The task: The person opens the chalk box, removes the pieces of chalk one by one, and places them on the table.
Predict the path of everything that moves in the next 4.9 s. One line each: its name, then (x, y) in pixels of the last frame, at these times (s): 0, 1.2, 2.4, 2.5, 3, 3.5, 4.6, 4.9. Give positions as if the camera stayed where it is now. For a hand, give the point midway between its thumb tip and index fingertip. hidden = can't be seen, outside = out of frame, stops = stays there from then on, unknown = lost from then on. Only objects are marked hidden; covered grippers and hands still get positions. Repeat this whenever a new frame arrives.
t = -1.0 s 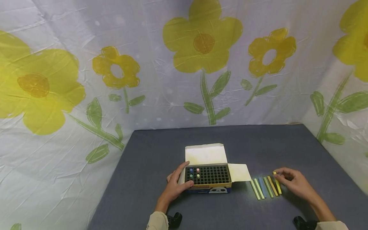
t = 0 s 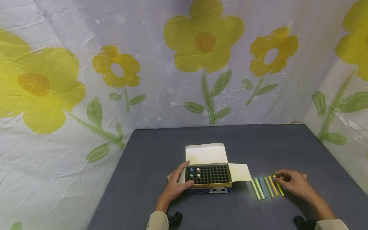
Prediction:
right hand: (268, 177) (249, 163) (198, 175) (197, 176) (195, 176) (195, 176) (194, 173) (194, 169)

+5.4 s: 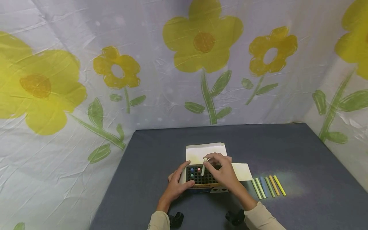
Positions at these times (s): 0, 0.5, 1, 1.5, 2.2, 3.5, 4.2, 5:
pale greenish-white chalk stick: (204, 167) (215, 167) (226, 166) (238, 168) (260, 173) (288, 182) stops
right hand: (201, 161) (211, 158) (221, 158) (233, 159) (254, 163) (279, 173) (277, 172) (275, 173)

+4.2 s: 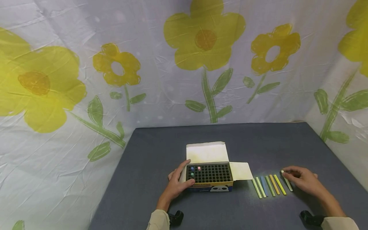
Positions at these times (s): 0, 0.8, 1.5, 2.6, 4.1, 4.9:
right hand: (278, 171) (276, 172) (276, 171) (253, 160) (204, 168) (197, 167)

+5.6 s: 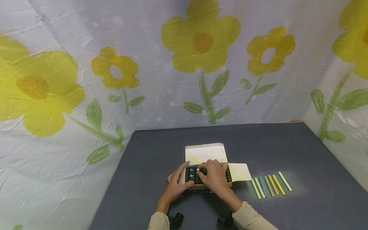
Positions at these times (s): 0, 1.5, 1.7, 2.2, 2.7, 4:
pink chalk stick: (198, 169) (197, 168) (198, 166) (202, 165) (214, 169) (258, 173)
right hand: (194, 169) (193, 168) (193, 166) (199, 160) (211, 163) (253, 164)

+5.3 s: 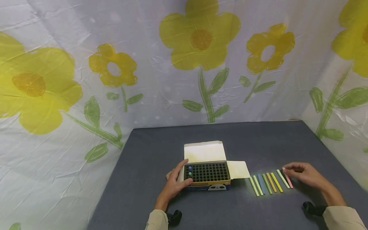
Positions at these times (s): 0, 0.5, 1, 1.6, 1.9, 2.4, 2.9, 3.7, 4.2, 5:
right hand: (279, 169) (277, 170) (278, 168) (262, 156) (243, 156) (215, 160) (199, 166) (189, 172) (187, 174) (186, 173)

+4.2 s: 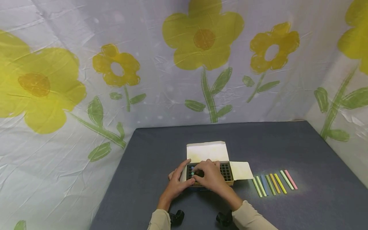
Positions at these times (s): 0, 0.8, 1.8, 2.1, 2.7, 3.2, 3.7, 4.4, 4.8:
teal chalk stick: (193, 174) (193, 172) (193, 169) (195, 168) (207, 166) (217, 168) (231, 170) (252, 174) (267, 174)
right hand: (189, 174) (188, 173) (189, 168) (192, 164) (204, 159) (213, 159) (226, 162) (245, 165) (260, 164)

